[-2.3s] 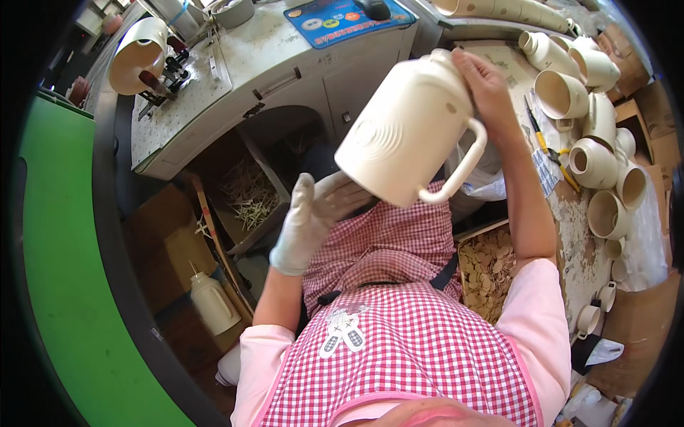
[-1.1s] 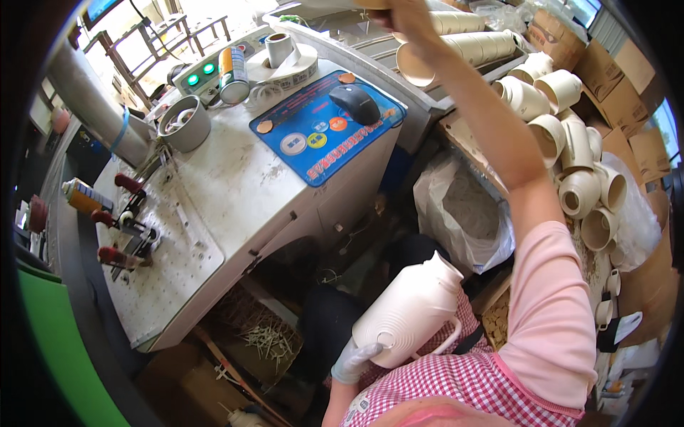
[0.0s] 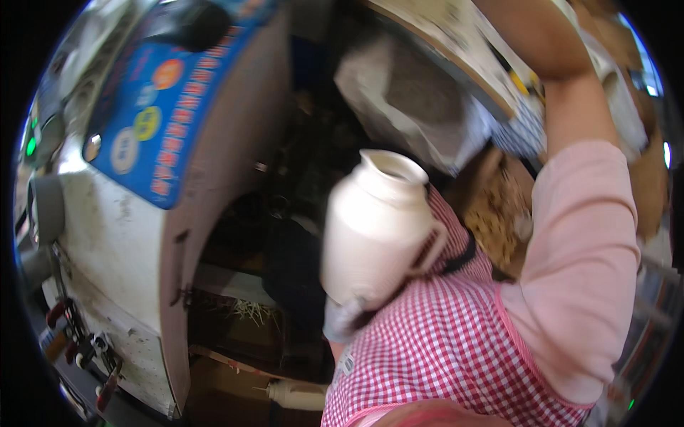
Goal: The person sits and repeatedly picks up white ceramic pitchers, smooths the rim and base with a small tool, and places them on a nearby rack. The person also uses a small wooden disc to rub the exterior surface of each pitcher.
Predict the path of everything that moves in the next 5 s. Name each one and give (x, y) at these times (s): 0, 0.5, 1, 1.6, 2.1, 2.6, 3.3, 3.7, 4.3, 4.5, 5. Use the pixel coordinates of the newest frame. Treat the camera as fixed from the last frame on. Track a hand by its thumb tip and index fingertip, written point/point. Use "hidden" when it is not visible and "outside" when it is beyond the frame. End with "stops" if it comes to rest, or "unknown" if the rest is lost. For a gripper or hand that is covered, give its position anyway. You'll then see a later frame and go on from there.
cream pitcher with handle: (374, 235) (349, 260) (367, 274) (366, 285) (367, 279) (366, 290) (358, 294) (367, 288) (369, 309) (371, 306) (369, 298)
small tan disc: hidden hidden hidden (406, 307) (403, 304) (400, 307) (363, 318) (369, 309) (373, 309) (376, 300) (380, 294)
small black-handled knife: (503, 60) (503, 60) (503, 60) (503, 60) (503, 60) hidden hidden (503, 59) (410, 317) (408, 312) hidden
left hand: (359, 300)/(353, 268) (342, 322)/(332, 288) (365, 326)/(346, 295) (391, 318)/(375, 296) (393, 311)/(380, 295) (390, 312)/(369, 304) (377, 324)/(353, 307) (383, 308)/(362, 300) (376, 338)/(356, 307) (379, 331)/(363, 302) (384, 317)/(369, 293)
right hand: outside (490, 191)/(490, 186) (480, 178)/(482, 170) (413, 304)/(399, 298) (410, 303)/(412, 297) (406, 304)/(417, 298) (380, 310)/(398, 283) (491, 75)/(497, 64) (425, 298)/(395, 294) (418, 296)/(386, 300) (428, 286)/(395, 299)

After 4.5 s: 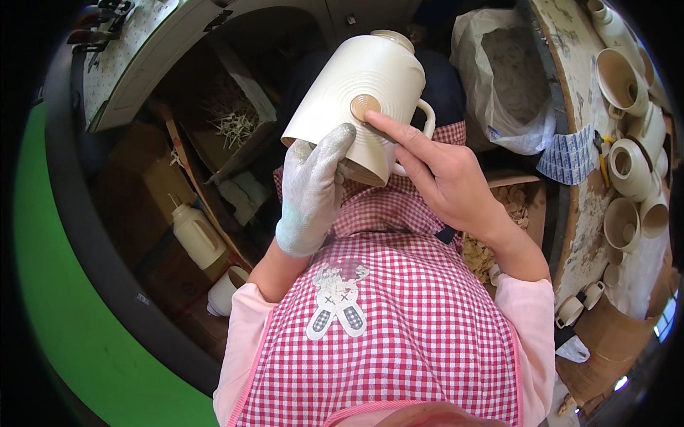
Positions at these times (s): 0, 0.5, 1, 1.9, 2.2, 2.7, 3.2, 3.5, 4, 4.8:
cream pitcher with handle: (358, 105) (360, 105) (404, 107) (344, 101) (298, 129) hidden hidden hidden hidden hidden
cream pitcher with handle: (199, 236) (199, 236) (199, 236) (199, 236) (199, 236) (199, 236) (199, 236) (199, 236) (199, 236) (362, 174)
small tan disc: (366, 108) (374, 109) (377, 122) (278, 127) (254, 167) hidden hidden hidden hidden hidden
small black-handled knife: (387, 135) hidden hidden hidden hidden hidden hidden hidden hidden (609, 124)
thin cream plastic stem: (172, 200) (172, 200) (172, 200) (172, 200) (172, 200) (172, 200) (172, 200) (172, 200) (172, 200) (330, 111)
left hand: (343, 130)/(351, 108) (359, 128)/(361, 112) (364, 133)/(368, 112) (258, 139)/(282, 117) (253, 153)/(259, 130) unknown
right hand: (402, 149)/(375, 114) (416, 158)/(385, 116) (544, 116)/(545, 89) (427, 4)/outside outside (351, 58)/(340, 62) (390, 68)/(379, 71) (385, 71)/(377, 73) (479, 97)/(467, 87) (400, 114)/(353, 119)

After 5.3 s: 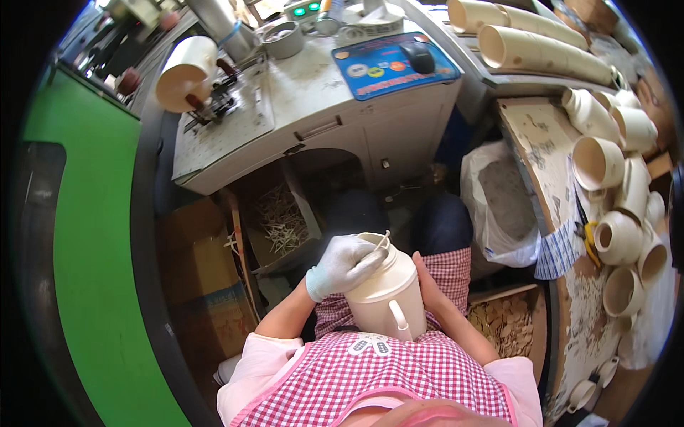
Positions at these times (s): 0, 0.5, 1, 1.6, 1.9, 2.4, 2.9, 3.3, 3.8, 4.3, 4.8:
cream pitcher with handle: (383, 290) (336, 284) (295, 230) (342, 233) (346, 242) (230, 225) (255, 235) (302, 238) (341, 234) (336, 229) (335, 227)
small black-handled knife: (582, 209) (582, 209) (523, 238) (397, 281) (396, 296) (512, 237) (572, 194) stops
thin cream plastic stem: (382, 242) (276, 245) (259, 267) (363, 327) (375, 339) hidden hidden hidden hidden hidden hidden
translucent sealing ring: hidden hidden hidden hidden hidden hidden hidden hidden (419, 227) (343, 257) hidden
left hand: (379, 256)/(375, 259) (298, 255)/(311, 239) (301, 256)/(290, 249) (373, 295)/(357, 288) (373, 303)/(367, 307) (238, 222)/(209, 203) (248, 218)/(205, 195) (327, 240)/(261, 184) (365, 270)/(321, 208) (364, 276)/(327, 213) (369, 276)/(348, 219)
right hand: (413, 252)/(382, 259) (591, 239)/(590, 240) (583, 207)/(585, 198) (411, 293)/(421, 284) (396, 305)/(419, 315) (552, 182)/(557, 185) (501, 199)/(502, 196) (501, 207)/(505, 202) (419, 253)/(415, 238) (373, 275)/(350, 263) (364, 263)/(349, 254)

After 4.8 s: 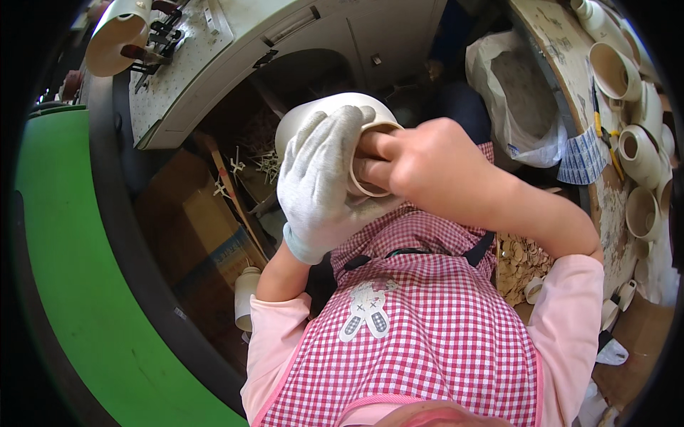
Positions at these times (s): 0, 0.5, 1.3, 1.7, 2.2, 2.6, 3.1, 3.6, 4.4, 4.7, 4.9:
cream pitcher with handle: (337, 133) (426, 102) (406, 150) (402, 131) outside outside outside outside outside outside outside
left hand: (395, 188)/(359, 114) (320, 145)/(320, 130) (368, 176)/(382, 162) (386, 178)/(378, 156) (344, 30)/(342, 18) outside unknown
right hand: (387, 173)/(365, 165) (488, 38)/(477, 52) (520, 210)/(522, 207) (526, 220)/(531, 227) (582, 19)/(572, 14) unknown

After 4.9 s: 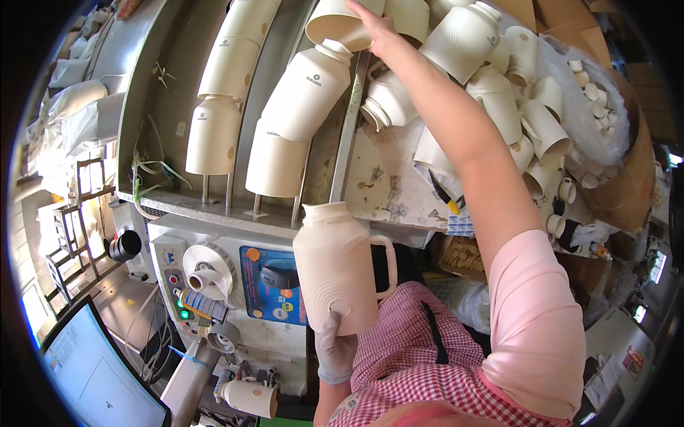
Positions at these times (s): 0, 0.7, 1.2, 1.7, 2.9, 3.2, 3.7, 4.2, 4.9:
cream pitcher with handle: (336, 272) (332, 265) (347, 263) (360, 280) (408, 167) (412, 173) (407, 177) (409, 178) (355, 249)
cream pitcher with logo: (342, 21) (502, 36) (466, 41) stops
left hand: (333, 315)/(329, 292) (327, 309)/(325, 286) (343, 307)/(340, 286) (351, 323)/(345, 302) (371, 118)/(387, 129) (386, 131)/(393, 142) (400, 147)/(403, 158) (392, 145)/(390, 155) (308, 199)/(323, 190)
right hand: (346, 2)/(359, 13) (525, 42)/(521, 38) (468, 49)/(469, 38) outside (400, 14)/(395, 8) outside outside outside (588, 147)/(591, 151)

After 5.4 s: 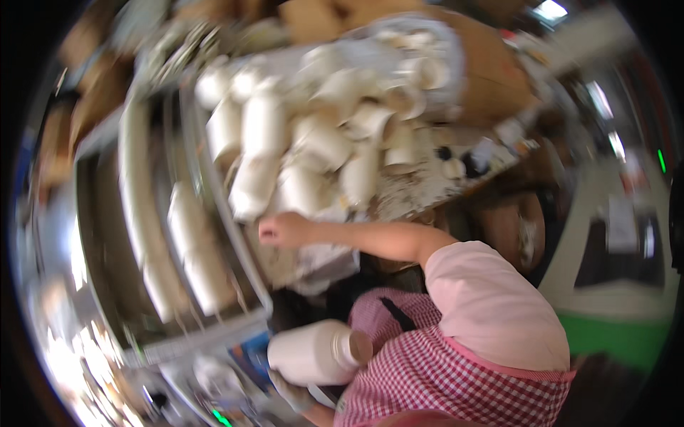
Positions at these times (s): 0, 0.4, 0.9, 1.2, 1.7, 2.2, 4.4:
cream pitcher with handle: outside outside outside outside outside outside (215, 316)
cream pitcher with handle: (318, 353) (345, 361) (343, 361) (341, 358) (349, 346) (349, 340) (372, 337)
cream pitcher with logo: (210, 280) (210, 280) (195, 251) (179, 184) (186, 157) (189, 148) (239, 267)
cream pitcher with logo: (188, 222) (188, 222) (181, 203) (172, 141) hidden hidden hidden
left hand: (270, 370)/(274, 352) (308, 391)/(315, 376) (309, 390)/(316, 374) (306, 385)/(315, 369) (317, 371)/(331, 369) (318, 366)/(331, 359) (381, 359)/(364, 349)
right hand: (265, 241)/(267, 237) (237, 301)/(225, 289) (211, 264)/(211, 260) (181, 177)/(183, 173) (184, 142)/(186, 143) (180, 136)/(180, 129) (209, 309)/(197, 305)

